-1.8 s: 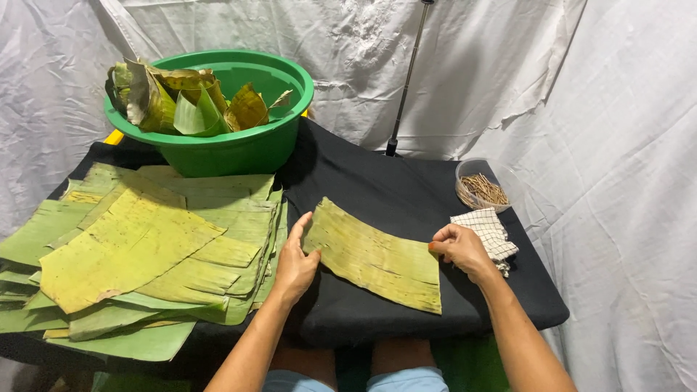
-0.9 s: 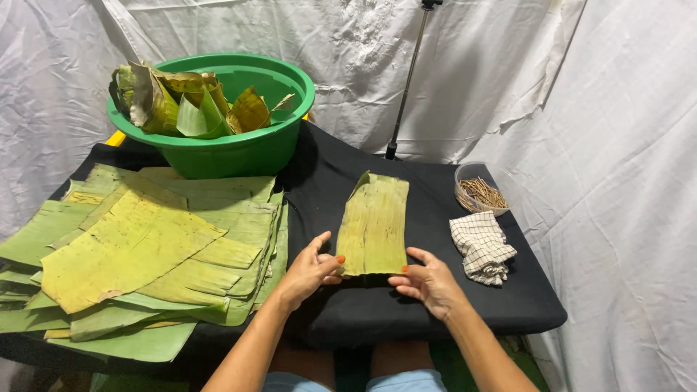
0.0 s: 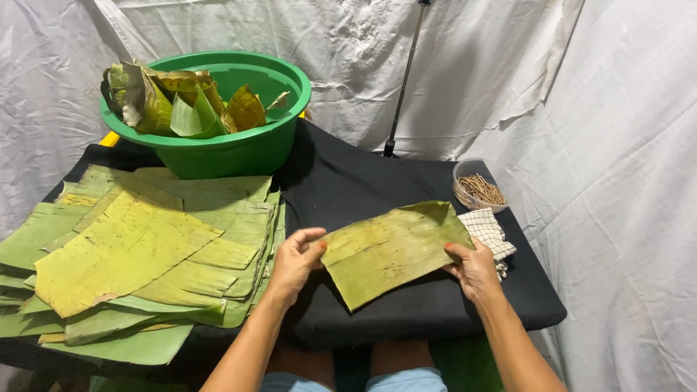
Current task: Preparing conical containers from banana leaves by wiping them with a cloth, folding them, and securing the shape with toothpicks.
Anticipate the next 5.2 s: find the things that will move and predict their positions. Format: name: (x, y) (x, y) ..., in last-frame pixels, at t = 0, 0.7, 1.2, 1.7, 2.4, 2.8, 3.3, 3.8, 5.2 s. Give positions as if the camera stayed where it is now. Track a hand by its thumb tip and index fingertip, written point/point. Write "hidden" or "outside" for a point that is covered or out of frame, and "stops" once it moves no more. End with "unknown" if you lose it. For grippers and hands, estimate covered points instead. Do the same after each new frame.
rectangular yellow-green banana leaf piece: (394, 252) (385, 261) (383, 258) (387, 259) (380, 261) (384, 259) (381, 260) (389, 254) (384, 257)
white checkered cloth: (486, 235) (486, 235) (486, 235) (477, 235) (385, 242) (406, 230) (375, 234) (360, 255) (475, 237)
left hand: (326, 243)/(324, 229) (315, 265)/(328, 228) (316, 257)/(326, 231) stops
right hand: (445, 245)/(453, 233) (438, 259)/(450, 224) (437, 262)/(435, 241) (462, 258)/(462, 232) (397, 271)/(374, 251) (413, 256)/(394, 236) (384, 261)/(364, 246) (378, 280)/(353, 274) (483, 263)/(464, 246)

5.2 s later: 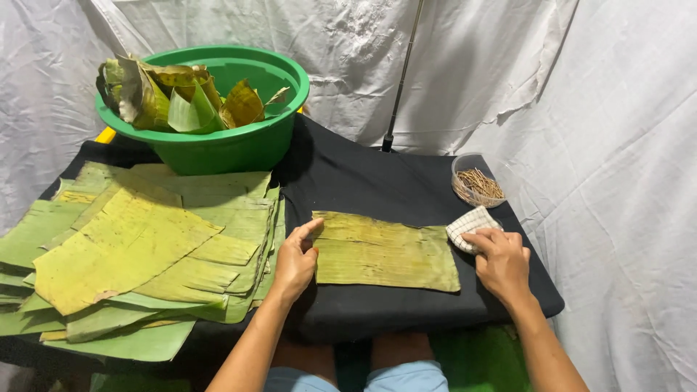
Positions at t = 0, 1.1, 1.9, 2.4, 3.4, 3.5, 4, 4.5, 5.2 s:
rectangular yellow-green banana leaf piece: (384, 252) (399, 202) (389, 248) (387, 248) (382, 247) (381, 247) (386, 247) stops
white checkered cloth: (475, 231) (490, 245) (474, 223) (373, 233) (388, 218) (371, 219) (421, 219) (388, 241) (336, 234)
left hand: (317, 252)/(323, 218) (324, 216)/(328, 206) (321, 249)/(337, 236) (319, 252)/(336, 241) (322, 251)/(317, 219) (323, 252)/(318, 220) (325, 251)/(326, 231) (348, 236)/(347, 223) (344, 259)/(358, 240)
right hand: (483, 257)/(464, 240) (478, 204)/(476, 189) (487, 247)/(470, 220) (370, 257)/(362, 238) (390, 235)/(378, 224) (377, 238)/(362, 229) (421, 241)/(412, 225) (427, 248)/(422, 230) (427, 248)/(421, 230)

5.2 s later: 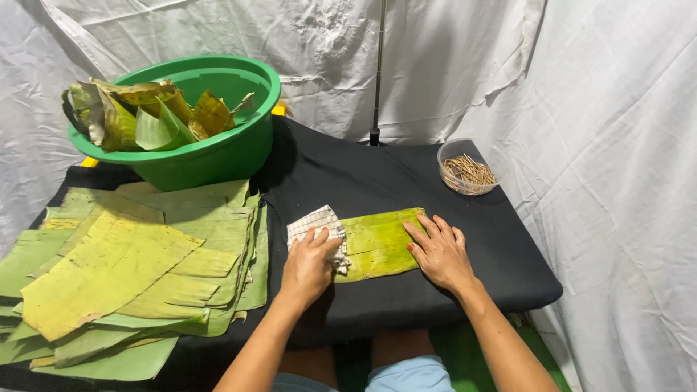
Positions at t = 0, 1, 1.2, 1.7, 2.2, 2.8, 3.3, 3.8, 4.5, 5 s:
rectangular yellow-green banana leaf piece: (372, 246) (370, 246) (368, 247) (369, 247) (371, 246) (374, 245) (366, 248) (358, 250) stops
white checkered cloth: (318, 238) (333, 239) (320, 243) (320, 242) (332, 228) (343, 235) (368, 231) (408, 229) (355, 246) (302, 247)
left hand: (326, 263)/(339, 243) (339, 261)/(356, 246) (321, 271)/(339, 250) (321, 271)/(340, 251) (337, 252)/(353, 231) (345, 264)/(363, 240) (369, 257)/(389, 238) (401, 253)/(428, 237) (345, 271)/(372, 250) (297, 275)/(321, 254)
right hand: (411, 244)/(405, 226) (412, 245)/(406, 227) (411, 245)/(405, 228) (411, 246)/(406, 228) (412, 246)/(406, 228) (413, 245)/(407, 228) (443, 246)/(428, 210) (469, 230)/(471, 201) (507, 216)/(479, 205) (458, 222)/(452, 206)

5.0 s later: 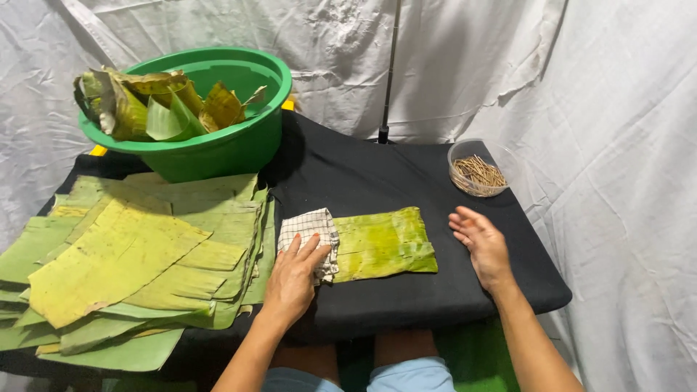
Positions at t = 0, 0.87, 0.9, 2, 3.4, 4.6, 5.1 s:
rectangular yellow-green banana leaf piece: (358, 247) (358, 246) (359, 246) (373, 251) (377, 245) (367, 251) (374, 252)
white checkered cloth: (309, 243) (309, 242) (309, 243) (315, 243) (415, 246) (410, 246) (423, 248)
left hand: (304, 271)/(328, 251) (306, 270)/(330, 248) (306, 269)/(331, 247) (312, 273)/(332, 244) (401, 267)/(408, 245) (317, 244)/(310, 218) (316, 243)/(320, 240)
right hand: (466, 224)/(461, 208) (431, 242)/(436, 216) (433, 242)/(438, 216) (446, 248)/(451, 227) (450, 252)/(432, 239) (415, 255)/(428, 245) (430, 255)/(442, 247)

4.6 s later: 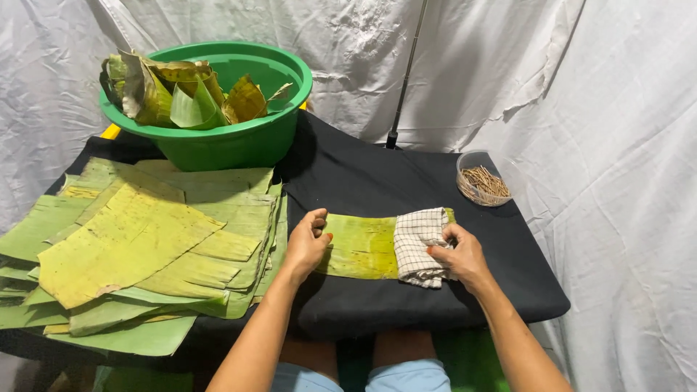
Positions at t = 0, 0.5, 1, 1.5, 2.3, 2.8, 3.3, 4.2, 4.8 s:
rectangular yellow-green banana leaf piece: (383, 247) (391, 249) (383, 243) (382, 244) (392, 231) (385, 237) (386, 240) (374, 251) (376, 253)
white checkered cloth: (423, 246) (435, 249) (486, 245) (495, 241) stops
left hand: (331, 238)/(325, 213) (330, 238)/(333, 235) (317, 232)/(327, 225) (316, 231)/(328, 221) (323, 236)/(334, 224) (334, 230)/(337, 224) (330, 258)/(332, 218) (344, 255)/(340, 228) (334, 247)/(329, 222)
right hand: (425, 255)/(438, 247) (440, 256)/(452, 249) (492, 248)/(503, 238) (450, 233)/(452, 206) (469, 240)/(458, 232) (448, 242)/(457, 214) (440, 229)/(453, 208) (423, 264)/(419, 263) (424, 274)/(421, 275)

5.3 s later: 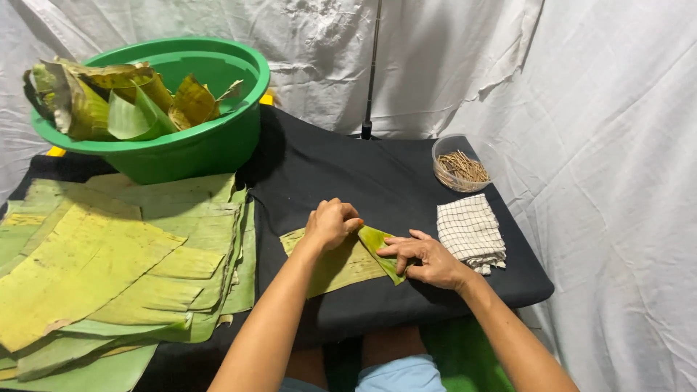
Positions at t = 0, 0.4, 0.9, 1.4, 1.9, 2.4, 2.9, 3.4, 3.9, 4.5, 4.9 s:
rectangular yellow-green banana leaf piece: (350, 259) (358, 258) (353, 249) (352, 231) (358, 243) (363, 248) (366, 236) (367, 245) (365, 247) (365, 234) (367, 238)
left hand: (359, 224)/(356, 223) (355, 226)/(354, 225) (336, 220)/(338, 215) (331, 211)/(336, 199) (325, 225)/(341, 212) (341, 225)/(344, 216) (338, 220)/(342, 202) (327, 227)/(342, 215) (341, 234)/(344, 221) (340, 230)/(343, 210) (351, 238)/(362, 221)
right hand: (408, 275)/(401, 278) (393, 249)/(392, 229) (409, 212)/(417, 193) (385, 216)/(389, 207) (391, 221)/(392, 212) (389, 225)/(386, 219) (402, 229)/(390, 210) (394, 231)/(385, 217) (387, 224)/(380, 208) (397, 221)/(394, 217) (393, 218)/(393, 215)

